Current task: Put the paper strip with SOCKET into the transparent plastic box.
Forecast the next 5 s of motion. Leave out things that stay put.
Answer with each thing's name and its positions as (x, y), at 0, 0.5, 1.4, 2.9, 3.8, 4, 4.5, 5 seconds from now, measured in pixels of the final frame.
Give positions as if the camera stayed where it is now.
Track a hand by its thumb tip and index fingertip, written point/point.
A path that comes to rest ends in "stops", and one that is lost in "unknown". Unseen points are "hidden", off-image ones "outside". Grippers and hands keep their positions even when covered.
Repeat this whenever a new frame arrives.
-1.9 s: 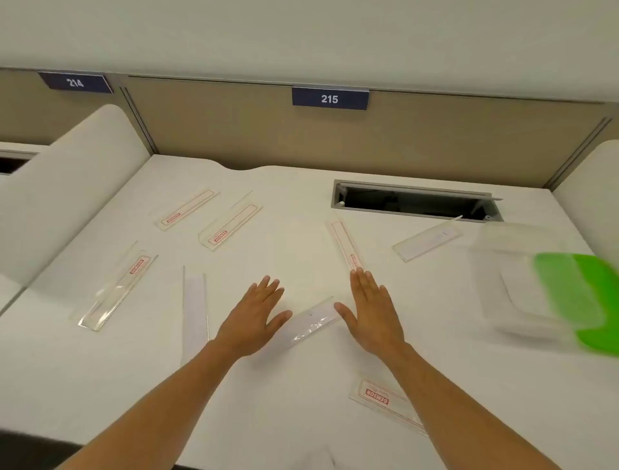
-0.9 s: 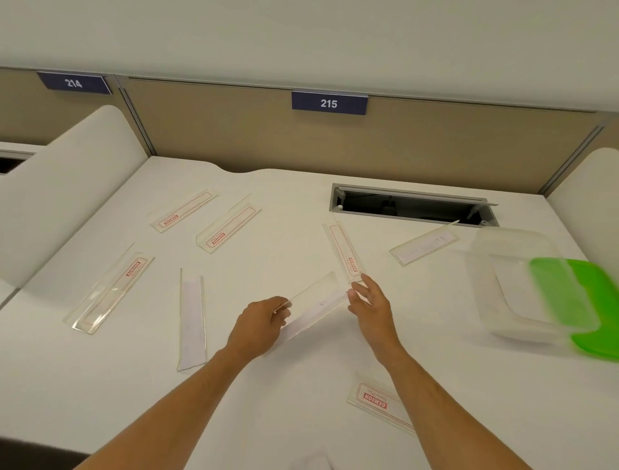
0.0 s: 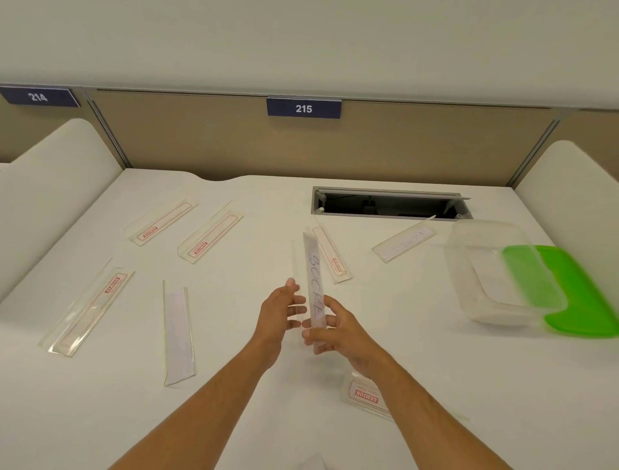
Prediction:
SOCKET strip in clear holder: (313, 286) (316, 307) (336, 308) (526, 281) (506, 261) (487, 268) (475, 271) (474, 272)
left hand: (291, 279)/(303, 288) (285, 272)/(285, 276) (300, 305)/(302, 301) (478, 264)/(485, 258) (479, 273)/(464, 257) (479, 273)/(463, 257) (480, 273)/(463, 256) (461, 272)/(449, 267)
right hand: (299, 333)/(312, 296) (325, 355)/(321, 305) (366, 330)/(376, 299) (559, 314)/(571, 292) (509, 276)/(529, 270) (489, 290)/(509, 282) (480, 290)/(488, 284) (500, 258)/(504, 254)

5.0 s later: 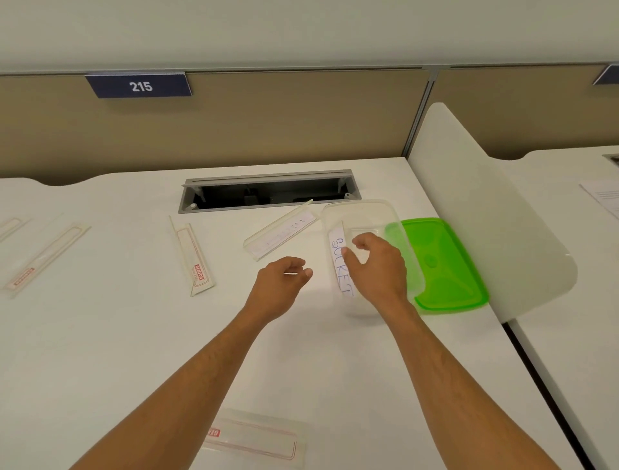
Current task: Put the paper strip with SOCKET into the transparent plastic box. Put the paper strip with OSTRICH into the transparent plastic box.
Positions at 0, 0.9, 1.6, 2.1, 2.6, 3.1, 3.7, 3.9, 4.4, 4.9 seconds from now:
OSTRICH strip in clear holder: (253, 437) (253, 437) (238, 407) (247, 347) (243, 337) (239, 341) (252, 358) (261, 353) (312, 331) (395, 275)
left hand: (308, 268)/(303, 263) (220, 402)/(224, 379) (193, 399)/(199, 362) (197, 395)/(198, 343) (218, 407)/(220, 359) (198, 397)/(204, 342) (195, 389)/(216, 339) (206, 379)/(227, 334) (266, 342)/(288, 301) (313, 275)/(308, 248)
right hand: (346, 247)/(355, 241) (251, 391)/(270, 359) (248, 418)/(245, 413) (245, 371)/(241, 365) (232, 366)/(228, 359) (279, 329)/(289, 314) (287, 357)/(285, 344) (297, 357)/(298, 342) (338, 356)/(340, 328) (415, 303)/(425, 284)

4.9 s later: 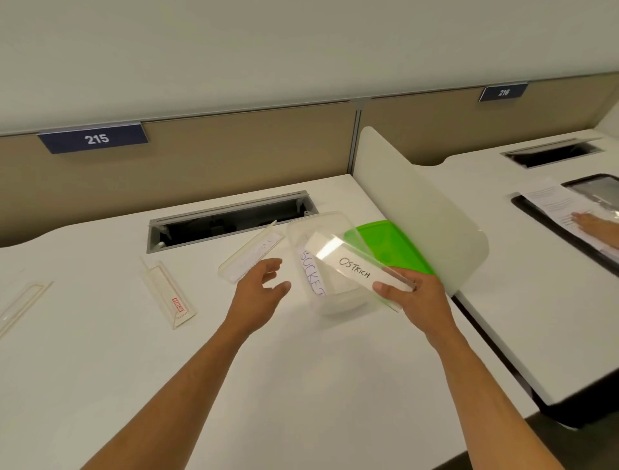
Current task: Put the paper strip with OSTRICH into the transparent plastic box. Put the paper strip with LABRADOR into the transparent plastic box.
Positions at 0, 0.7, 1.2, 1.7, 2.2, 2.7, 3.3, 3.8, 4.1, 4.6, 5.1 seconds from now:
OSTRICH strip in clear holder: (357, 267) (340, 251) (334, 260) stops
LABRADOR strip in clear holder: (251, 254) (251, 254) (251, 254) (251, 254) (251, 254) (251, 254) (256, 255) (267, 254) (268, 253) (260, 260) (227, 267)
left hand: (289, 281)/(280, 258) (310, 275)/(296, 259) (309, 275)/(297, 261) (309, 273)/(298, 259) (260, 278)/(255, 273) (228, 290)/(213, 276) (227, 272)/(223, 270) (245, 275)/(231, 262) (256, 269)/(242, 263) (225, 269)/(228, 277) (203, 299)/(213, 301)
right hand: (375, 285)/(381, 269) (347, 255)/(358, 258) (346, 274)/(352, 268) (338, 269)/(351, 265) (284, 258)/(292, 250) (259, 325)/(276, 296) (260, 327)/(276, 301) (260, 327)/(277, 302) (260, 327)/(277, 301) (260, 328)/(277, 302) (260, 307)/(276, 289)

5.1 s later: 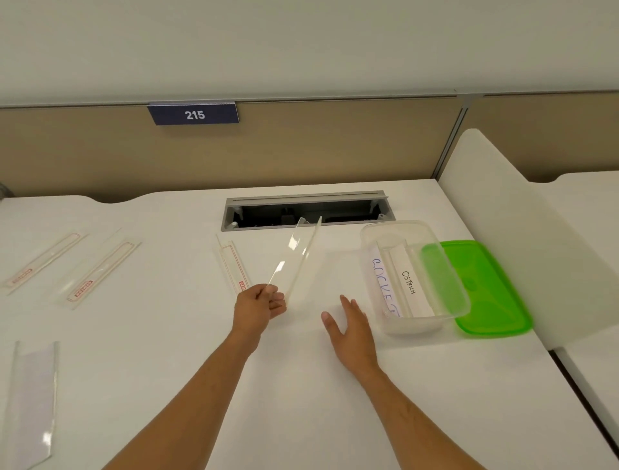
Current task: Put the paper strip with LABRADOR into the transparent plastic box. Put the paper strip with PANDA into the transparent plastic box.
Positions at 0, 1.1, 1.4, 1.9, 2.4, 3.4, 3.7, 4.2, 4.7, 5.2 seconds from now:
LABRADOR strip in clear holder: (295, 262) (300, 286) (309, 309) (335, 316) (364, 309) (397, 264) (388, 270) (380, 276) stops
left hand: (269, 292)/(279, 295) (255, 271)/(259, 274) (275, 275)/(282, 277) (295, 291)/(300, 284) (322, 280)/(328, 272) (383, 282)/(375, 255) (384, 283)/(375, 259) (385, 283)/(374, 259) (361, 285)/(351, 277) (268, 295)/(257, 277)
right hand: (325, 314)/(342, 296) (304, 338)/(320, 298) (323, 360)/(333, 314) (363, 361)/(370, 318) (384, 343)/(389, 315) (407, 276)/(418, 279) (399, 284)/(411, 288) (384, 292)/(406, 289) (393, 278)/(408, 284) (323, 294)/(336, 276)

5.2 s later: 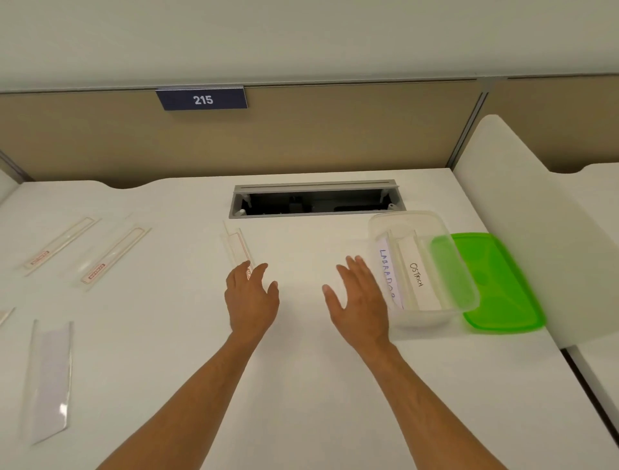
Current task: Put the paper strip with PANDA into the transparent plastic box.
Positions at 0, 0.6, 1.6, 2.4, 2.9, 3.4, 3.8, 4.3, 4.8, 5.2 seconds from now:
PANDA strip in clear holder: (239, 249) (239, 255) (265, 271) (282, 277) (280, 300) (286, 321) (299, 324) (358, 309) (421, 279) (441, 256)
left hand: (272, 283)/(262, 265) (248, 280)/(245, 272) (252, 307)/(248, 296) (245, 295)/(259, 306) (230, 281)/(240, 282) (232, 308)/(242, 297) (241, 307)/(253, 300) (303, 294)/(315, 279) (373, 274)/(360, 255) (393, 284)/(382, 260)
right hand: (328, 284)/(341, 266) (297, 331)/(321, 301) (288, 306)/(307, 292) (268, 328)/(292, 289) (298, 359)/(294, 307) (310, 374)/(297, 320) (312, 366)/(325, 312) (382, 340)/(391, 312) (449, 307)/(461, 283) (454, 274)/(474, 263)

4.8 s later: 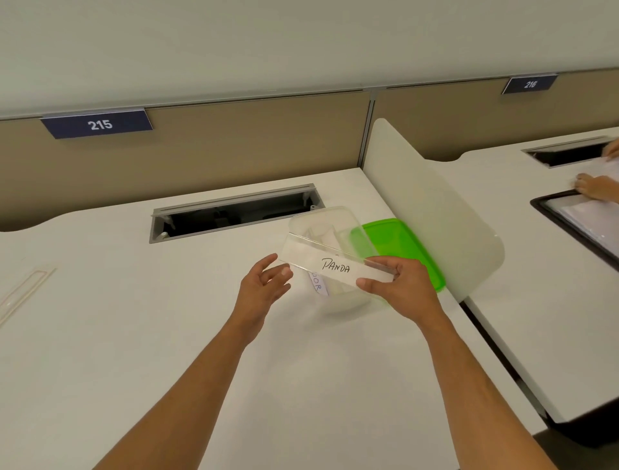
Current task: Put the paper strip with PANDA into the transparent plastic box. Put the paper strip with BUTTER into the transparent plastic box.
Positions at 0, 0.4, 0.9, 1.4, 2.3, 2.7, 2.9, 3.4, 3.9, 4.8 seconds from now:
PANDA strip in clear holder: (337, 266) (353, 242) (343, 256) stops
white paper strip in clear holder: outside outside outside outside outside outside outside outside outside (102, 350)
left hand: (290, 268)/(279, 254) (314, 275)/(303, 256) (314, 278)/(303, 256) (314, 278)/(303, 257) (252, 300)/(246, 291) (168, 342)/(157, 329) (123, 364)/(112, 350) outside outside (68, 379)/(73, 357)
right hand: (358, 283)/(366, 261) (361, 255)/(377, 243) (348, 269)/(363, 265) (352, 277)/(358, 265) (273, 263)/(282, 249) (192, 308)/(210, 283) (158, 329)/(179, 298) (86, 384)/(112, 339) (93, 404)/(120, 355) (98, 359)/(109, 360)

